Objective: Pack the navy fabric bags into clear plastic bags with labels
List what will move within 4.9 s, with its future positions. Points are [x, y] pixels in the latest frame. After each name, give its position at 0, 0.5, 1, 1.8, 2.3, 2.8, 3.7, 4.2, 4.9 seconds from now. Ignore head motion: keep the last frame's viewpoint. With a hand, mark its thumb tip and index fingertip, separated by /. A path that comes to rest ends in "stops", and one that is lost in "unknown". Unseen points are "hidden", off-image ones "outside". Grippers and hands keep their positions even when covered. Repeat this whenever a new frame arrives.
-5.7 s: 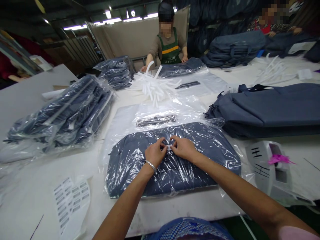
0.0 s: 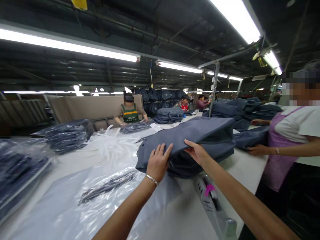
navy fabric bag with handles: [185, 140] [137, 219] outside outside stops
black and white hang tags: [155, 126] [130, 165] outside outside hidden hidden outside [89, 237] outside
left hand: [165, 161]/[172, 145] outside unknown
right hand: [185, 141]/[187, 138] outside unknown

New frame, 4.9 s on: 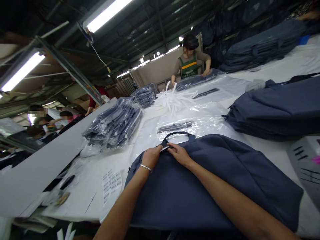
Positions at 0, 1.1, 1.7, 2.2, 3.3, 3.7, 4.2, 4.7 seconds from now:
navy fabric bag with handles: [205, 183] [205, 183] [205, 183] [205, 183] [205, 183] [205, 176] [201, 180] [194, 180]
black and white hang tags: [164, 148] [161, 152] [160, 156] [163, 159] [163, 163] stops
left hand: [159, 152]/[163, 151] [156, 152]/[153, 147] [158, 154]/[156, 149] [161, 160]/[154, 151] [164, 140]/[162, 141] [169, 125]/[165, 120] [173, 188]/[174, 175] [177, 188]/[180, 179]
right hand: [169, 149]/[166, 145] [173, 151]/[171, 147] [163, 170]/[160, 171] [169, 157]/[170, 152] [168, 160]/[165, 158] [168, 161]/[165, 158] [169, 161]/[166, 157] [192, 176]/[183, 167]

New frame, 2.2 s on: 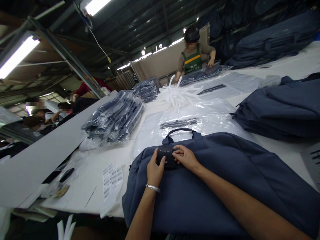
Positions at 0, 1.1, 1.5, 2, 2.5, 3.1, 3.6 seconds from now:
navy fabric bag with handles: [207, 183] [207, 183] [211, 180] [206, 178] [200, 175] [196, 179] [195, 178]
black and white hang tags: [166, 156] [167, 161] stops
left hand: [165, 157]/[157, 148] [168, 137]/[166, 137] [174, 121]/[170, 116] [177, 186]/[178, 174] [181, 187]/[185, 178] [190, 192]/[189, 180] [189, 191]/[189, 180]
right hand: [173, 154]/[173, 150] [172, 158]/[168, 156] [172, 158]/[168, 155] [172, 158]/[169, 154] [198, 175]/[189, 166] [236, 239]/outside [227, 225]/[218, 216]

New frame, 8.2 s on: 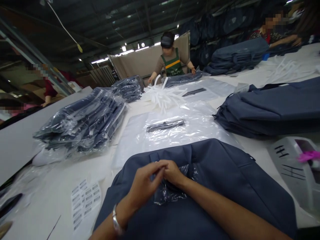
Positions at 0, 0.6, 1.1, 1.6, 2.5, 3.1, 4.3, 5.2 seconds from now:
left hand: [164, 172]/[169, 166] [168, 146]/[166, 146] [163, 135]/[164, 138] [163, 133]/[164, 136] [155, 128]/[157, 132] [142, 124]/[146, 127] [169, 130]/[172, 132] [133, 141]/[131, 139]
right hand: [156, 164]/[159, 173] [152, 173]/[156, 181] [166, 144]/[165, 142] [167, 140]/[167, 141] [167, 140]/[168, 143] [188, 137]/[192, 139] [165, 128]/[168, 118] [205, 124]/[205, 122]

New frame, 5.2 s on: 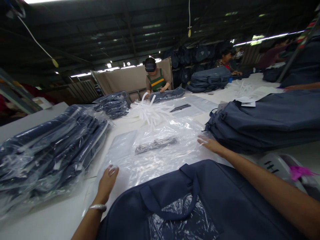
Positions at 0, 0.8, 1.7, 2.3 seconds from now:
left hand: [119, 169]/[115, 165] [135, 163]/[139, 155] [149, 153]/[151, 147] [110, 180]/[116, 172]
right hand: [198, 141]/[197, 139] [191, 140]/[185, 135] [182, 140]/[180, 140] [206, 149]/[201, 147]

